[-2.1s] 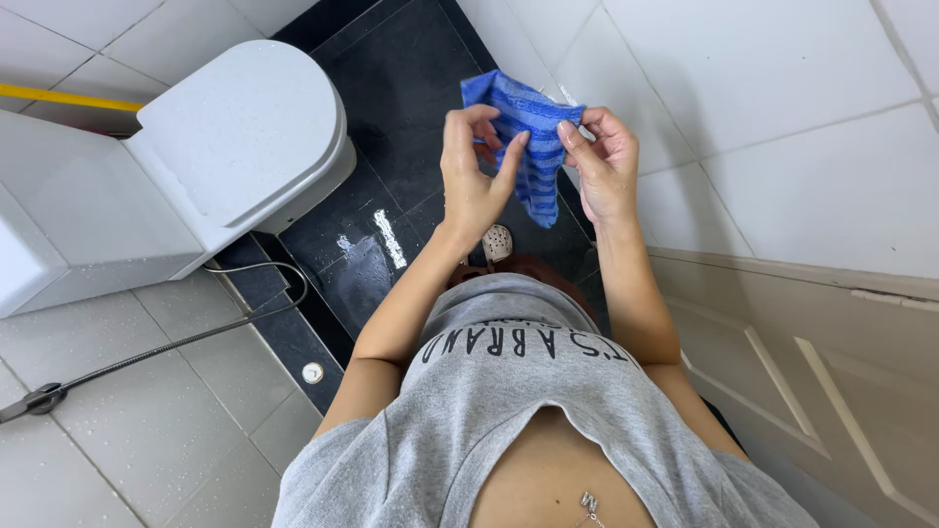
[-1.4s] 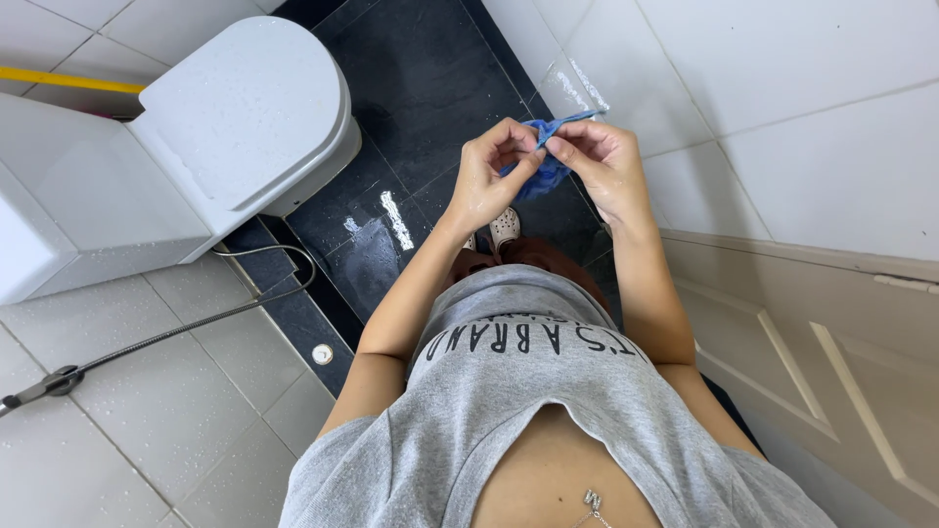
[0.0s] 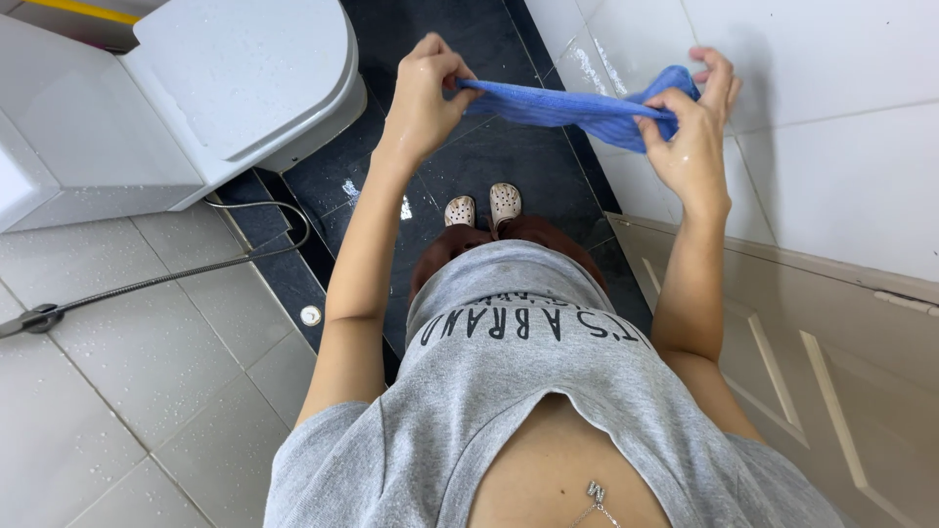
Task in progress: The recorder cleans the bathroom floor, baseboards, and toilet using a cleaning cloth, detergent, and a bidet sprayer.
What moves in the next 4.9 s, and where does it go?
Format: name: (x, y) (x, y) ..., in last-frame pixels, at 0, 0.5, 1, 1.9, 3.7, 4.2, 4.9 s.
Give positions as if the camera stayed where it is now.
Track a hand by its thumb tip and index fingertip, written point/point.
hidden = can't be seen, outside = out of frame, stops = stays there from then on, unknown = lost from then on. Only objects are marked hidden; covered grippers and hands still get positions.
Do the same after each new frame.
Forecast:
blue cleaning cloth: (575, 111) (591, 111) (567, 115) (481, 34) (526, 28) (512, 14) (538, 81)
left hand: (474, 96)/(467, 83) (569, 108)/(565, 93) (570, 139)/(565, 127) (477, 16)/(489, 28) (493, 47)/(505, 44) (492, 52)/(504, 51) (495, 62)/(506, 62)
right hand: (637, 120)/(649, 109) (623, 115)/(616, 109) (580, 135)/(582, 122) (477, 41)/(491, 20) (533, 53)/(529, 37) (516, 44)/(515, 26) (538, 100)/(538, 84)

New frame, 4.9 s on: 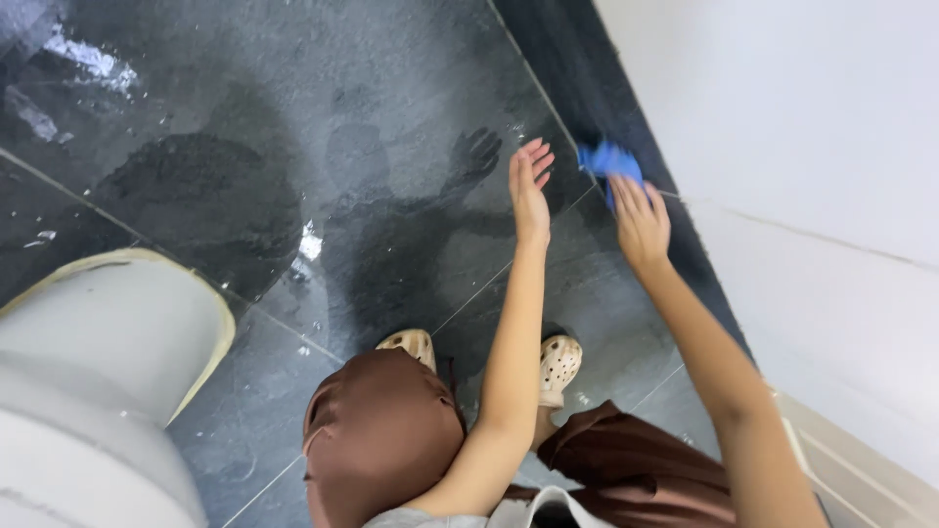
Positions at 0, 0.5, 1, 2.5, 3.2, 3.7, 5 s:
blue cleaning cloth: (612, 166) (579, 71) (613, 138) (693, 310) (779, 309) (622, 81) (664, 70)
left hand: (519, 151)/(537, 137) (540, 159)/(564, 143) (587, 189)/(589, 177) (739, 255)/(721, 263) (737, 217)/(729, 201) (656, 132)/(628, 89) (733, 103)/(674, 58)
right hand: (619, 208)/(615, 174) (582, 129)/(583, 82) (596, 176)/(607, 150) (713, 315)/(705, 298) (781, 289)/(776, 301) (618, 133)/(632, 96) (810, 290)/(850, 254)

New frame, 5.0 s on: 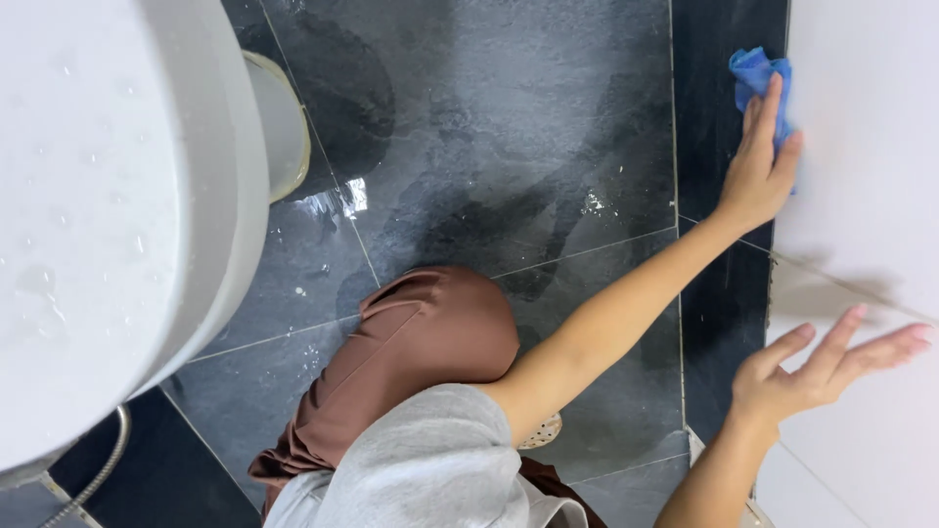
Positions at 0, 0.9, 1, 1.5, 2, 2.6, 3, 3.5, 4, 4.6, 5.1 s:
blue cleaning cloth: (761, 88) (691, 217) (668, 195) (628, 342) hidden hidden hidden hidden outside outside outside
left hand: (809, 139)/(775, 80) (664, 281)/(680, 214) (645, 261)/(656, 189) (639, 376)/(647, 262) unknown
right hand: (810, 331)/(861, 303) (671, 238)/(684, 204) (658, 226)/(668, 190) (628, 345)/(614, 298) unknown

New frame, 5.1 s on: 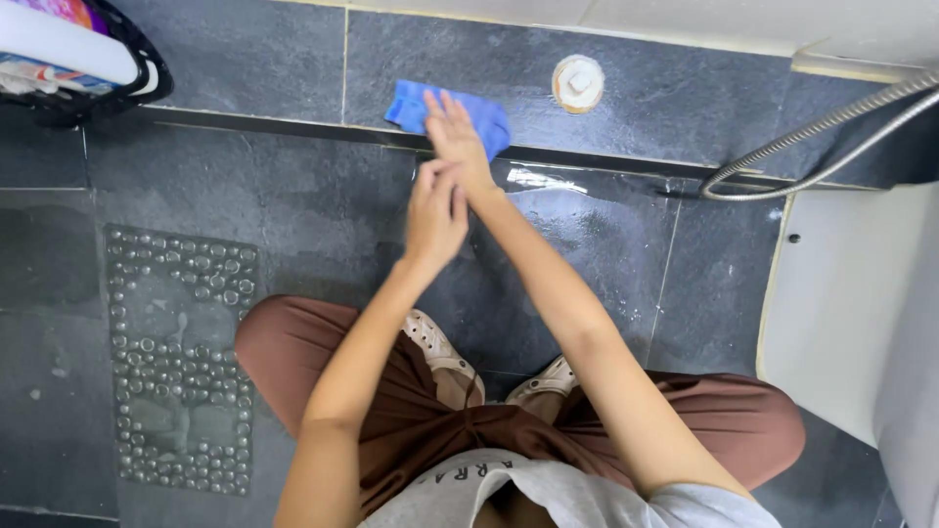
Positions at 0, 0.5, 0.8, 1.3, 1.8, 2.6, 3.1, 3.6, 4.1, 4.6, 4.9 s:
blue cleaning cloth: (449, 117) (451, 77) (382, 72) (408, 92) (669, 138) (759, 118) (730, 94) (798, 120) outside outside outside
metal bidet sprayer hose: (763, 151) (763, 151) (763, 151) (763, 151) (763, 151) (763, 151) (763, 151) (763, 151) (862, 106) outside outside
left hand: (457, 188)/(461, 165) (385, 151)/(380, 113) (345, 123)/(335, 77) (411, 116)/(416, 82) (692, 182)/(696, 148) (762, 143)/(778, 109) (750, 128)/(760, 96) (824, 86)/(814, 85) outside outside outside
right hand: (445, 135)/(441, 117) (428, 85)/(438, 47) (389, 97)/(355, 66) (401, 104)/(398, 75) (596, 133)/(615, 109) (699, 106)/(722, 84) (703, 109)/(730, 91) (757, 130)/(792, 98) outside unknown

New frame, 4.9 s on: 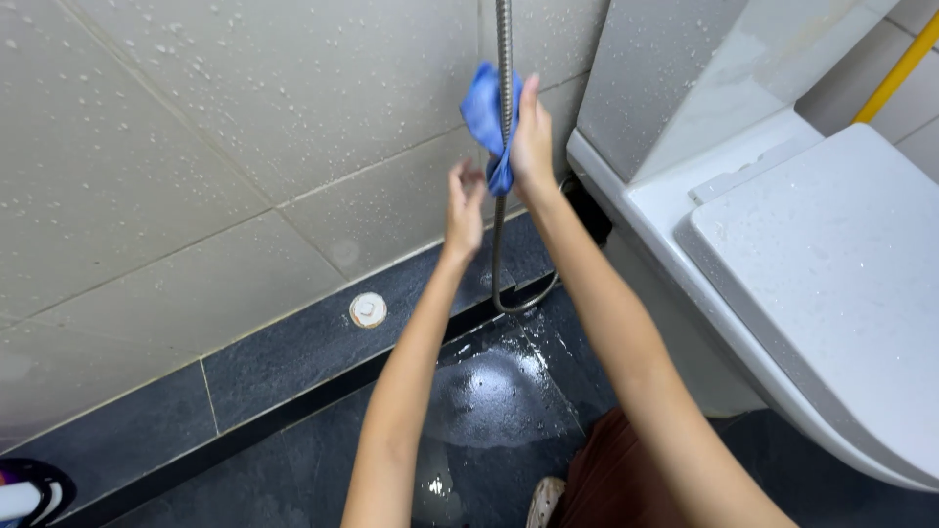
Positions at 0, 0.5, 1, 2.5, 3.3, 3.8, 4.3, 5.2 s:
blue cleaning cloth: (491, 120) (490, 131) (508, 308) (430, 315) (507, 256) (494, 260) (555, 228) (567, 232)
metal bidet sprayer hose: (500, 213) (502, 214) (491, 274) (385, 292) (458, 258) stops
left hand: (480, 178)/(472, 161) (472, 173)/(449, 144) (502, 280)/(497, 266) (400, 270)/(394, 259) (511, 280)/(513, 263) (513, 279)/(514, 258) (519, 280)/(516, 255) (537, 283)/(522, 248)
right hand: (537, 83)/(496, 107) (534, 106)/(506, 116) (530, 298)/(511, 298) (420, 287)/(419, 294) (509, 273)/(504, 258) (507, 287)/(502, 270) (537, 243)/(531, 233) (555, 254)/(550, 228)

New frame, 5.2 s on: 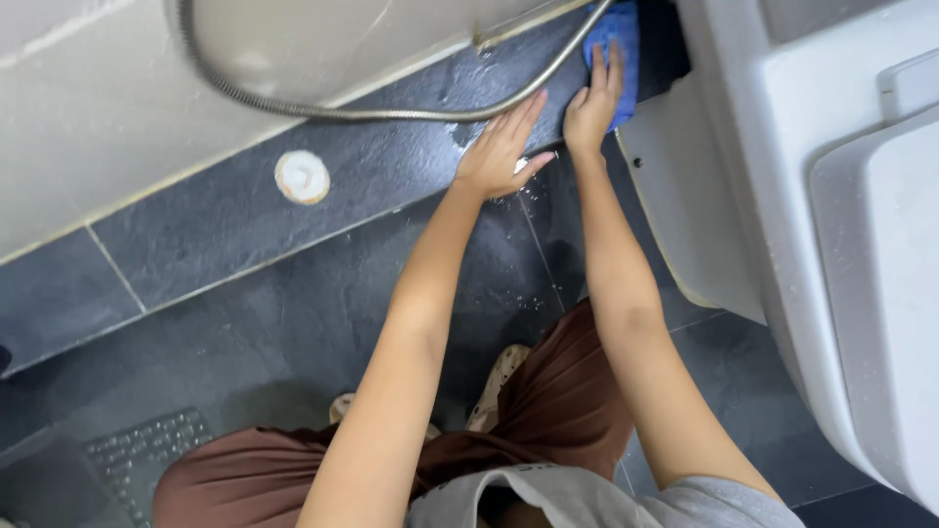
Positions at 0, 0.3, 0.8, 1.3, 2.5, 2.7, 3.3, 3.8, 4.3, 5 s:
blue cleaning cloth: (613, 62) (540, 121) (344, 211) (275, 235) (211, 213) (191, 230) (79, 280) (265, 227) (243, 499) hidden
left hand: (549, 161)/(537, 97) (546, 156)/(542, 109) (328, 268)/(322, 239) (283, 266)/(236, 254) (234, 218)/(200, 184) (214, 239)/(182, 209) (111, 265)/(52, 260) (295, 238)/(290, 218) (234, 522)/(226, 498) unknown
right hand: (585, 96)/(588, 52) (544, 145)/(538, 124) (352, 253)/(327, 213) (297, 251)/(296, 221) (208, 231)/(212, 186) (171, 269)/(173, 221) (88, 289)/(86, 268) (282, 269)/(256, 255) (270, 505)/(256, 491) unknown

